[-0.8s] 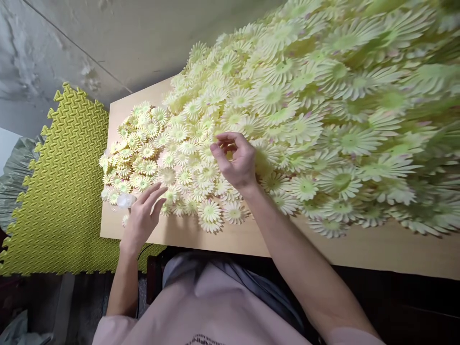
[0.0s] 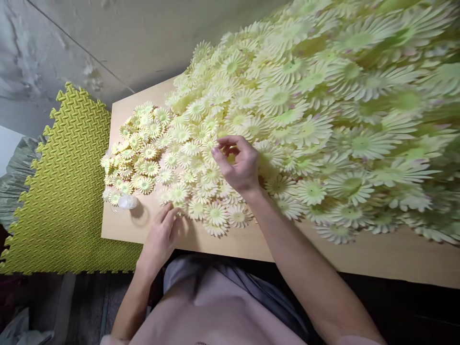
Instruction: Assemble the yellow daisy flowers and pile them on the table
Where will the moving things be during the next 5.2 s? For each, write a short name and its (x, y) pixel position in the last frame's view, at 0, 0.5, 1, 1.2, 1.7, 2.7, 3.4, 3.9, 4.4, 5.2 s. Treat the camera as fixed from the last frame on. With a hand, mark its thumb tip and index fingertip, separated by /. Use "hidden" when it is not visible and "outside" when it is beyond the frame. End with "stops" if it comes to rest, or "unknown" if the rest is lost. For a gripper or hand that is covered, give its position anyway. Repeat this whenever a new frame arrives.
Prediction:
small stack of yellow daisy petals: hidden hidden (167, 171) (195, 159) (202, 154) (194, 161) (203, 153) (199, 161) (204, 156) hidden
left hand: (173, 220)/(177, 208) (151, 188)/(156, 177) (177, 172)/(169, 162) (190, 163)/(194, 164) (198, 159)/(193, 149) (196, 159)/(190, 157) (198, 162)/(195, 151) (193, 160)/(195, 158) (202, 164)/(202, 152) (187, 155)/(187, 152)
right hand: (214, 151)/(216, 143) (234, 140)/(231, 122) (222, 147)/(220, 141) (209, 159)/(205, 155) (208, 154)/(210, 147) (201, 166)/(203, 153) (210, 153)/(210, 148) (207, 156)/(202, 158) (207, 159)/(203, 161) (159, 185)/(161, 185)

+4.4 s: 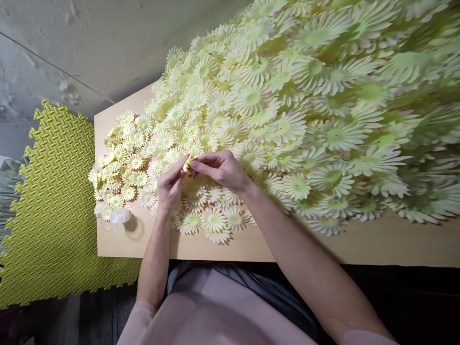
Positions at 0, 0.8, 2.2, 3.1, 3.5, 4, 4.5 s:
left hand: (188, 173)/(187, 160) (173, 164)/(174, 161) (169, 162)/(171, 163) (188, 172)/(186, 172) (187, 171)/(186, 175) (192, 174)/(188, 168) (194, 177)/(187, 171)
right hand: (191, 169)/(188, 170) (146, 202)/(149, 200) (132, 191)/(134, 195) (193, 169)/(191, 169) (192, 173)/(191, 170) (194, 170)/(193, 167) (196, 171)/(197, 170)

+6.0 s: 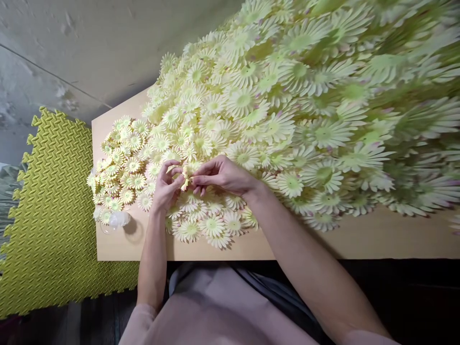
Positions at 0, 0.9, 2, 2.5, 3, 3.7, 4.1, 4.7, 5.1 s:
small stack of yellow daisy petals: (186, 178) (186, 176) (185, 167) (185, 172) (187, 174) (169, 163) (176, 166) (181, 167) (182, 167)
pale yellow daisy petal layer: hidden hidden hidden hidden (191, 172) (200, 155) hidden hidden hidden
left hand: (185, 177)/(178, 165) (183, 175)/(182, 175) (176, 170)/(184, 174) (184, 173)/(183, 169) (180, 176)/(182, 173) (161, 166)/(162, 172) (170, 167)/(170, 173) (176, 168)/(175, 175) (173, 169)/(174, 173)
right hand: (194, 184)/(190, 184) (188, 183)/(191, 179) (183, 182)/(186, 174) (187, 178)/(187, 174) (190, 183)/(192, 180) (212, 146)/(212, 159) (184, 178)/(199, 174) (188, 170)/(188, 171) (190, 168)/(188, 170)

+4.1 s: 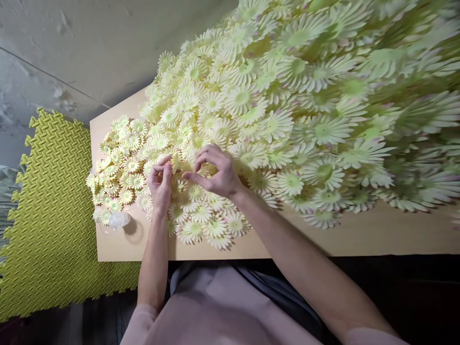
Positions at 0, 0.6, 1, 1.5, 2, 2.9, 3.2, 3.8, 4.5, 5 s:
pale yellow daisy petal layer: hidden hidden hidden hidden (186, 164) (197, 148) hidden hidden hidden hidden
pale yellow daisy petal layer: hidden hidden hidden hidden hidden hidden hidden hidden (186, 167) (206, 148)
left hand: (169, 166)/(169, 173) (175, 168)/(174, 175) (172, 168)/(173, 173) (179, 169)/(176, 176) (176, 169)/(174, 174) (166, 166)/(165, 173) (179, 169)/(176, 177) (178, 171)/(176, 179) (173, 169)/(172, 177) (162, 166)/(162, 170)
right hand: (183, 177)/(198, 173) (187, 169)/(186, 170) (188, 168)/(187, 169) (184, 176)/(186, 170) (191, 170)/(190, 172) (206, 152)/(211, 164) (181, 180)/(187, 176) (185, 177)/(187, 179) (189, 176)/(189, 173) (212, 144)/(215, 153)

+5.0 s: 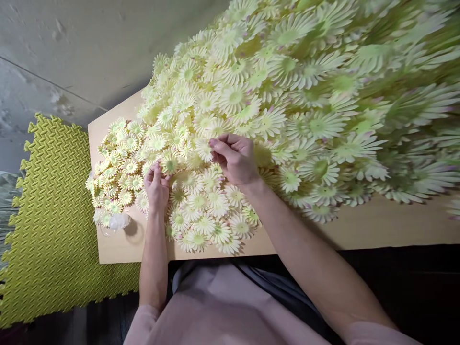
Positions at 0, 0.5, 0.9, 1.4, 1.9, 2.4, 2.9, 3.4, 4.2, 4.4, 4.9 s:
small stack of yellow daisy petals: (169, 164) (182, 168) (178, 168) (180, 170) (169, 167) (180, 166) (179, 168) (179, 170) (177, 170) (176, 171) (159, 168)
pale yellow daisy petal layer: hidden hidden hidden (185, 165) (198, 150) hidden hidden hidden hidden hidden hidden
pale yellow daisy petal layer: hidden hidden hidden hidden hidden hidden hidden hidden hidden (184, 161) (192, 148)
left hand: (160, 167)/(160, 171) (178, 170)/(175, 181) (173, 169)/(171, 180) (173, 169)/(175, 177) (158, 165)/(161, 172) (177, 170)/(177, 175) (172, 170)/(174, 174) (171, 169)/(173, 176) (167, 168)/(172, 174) (162, 167)/(167, 172) (148, 167)/(152, 173)
right hand: (208, 143)/(212, 152) (180, 184)/(187, 178) (184, 173)/(183, 176) (186, 171)/(184, 172) (209, 140)/(212, 137) (181, 178)/(185, 174) (186, 171)/(185, 173) (186, 174)/(186, 175) (186, 174)/(187, 175) (189, 169)/(189, 172) (206, 144)/(206, 152)

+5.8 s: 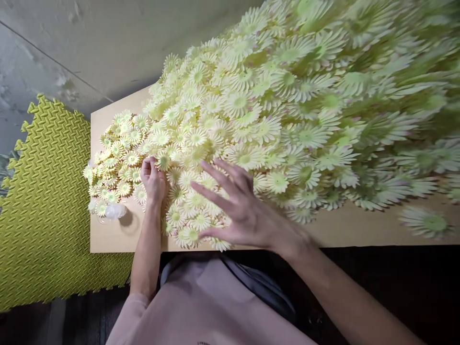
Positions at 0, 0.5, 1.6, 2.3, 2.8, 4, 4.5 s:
small stack of yellow daisy petals: (163, 162) hidden (168, 162) (178, 162) (180, 162) (182, 164) (183, 165)
handful of pale yellow daisy petals: (203, 206) (211, 157) (234, 87) (243, 91) stops
right hand: (198, 231)/(189, 181) (193, 180)/(175, 156) (248, 66)/(258, 20) (183, 168)/(181, 166) (186, 168)/(185, 168) (185, 168)/(188, 167) (190, 160)/(191, 166)

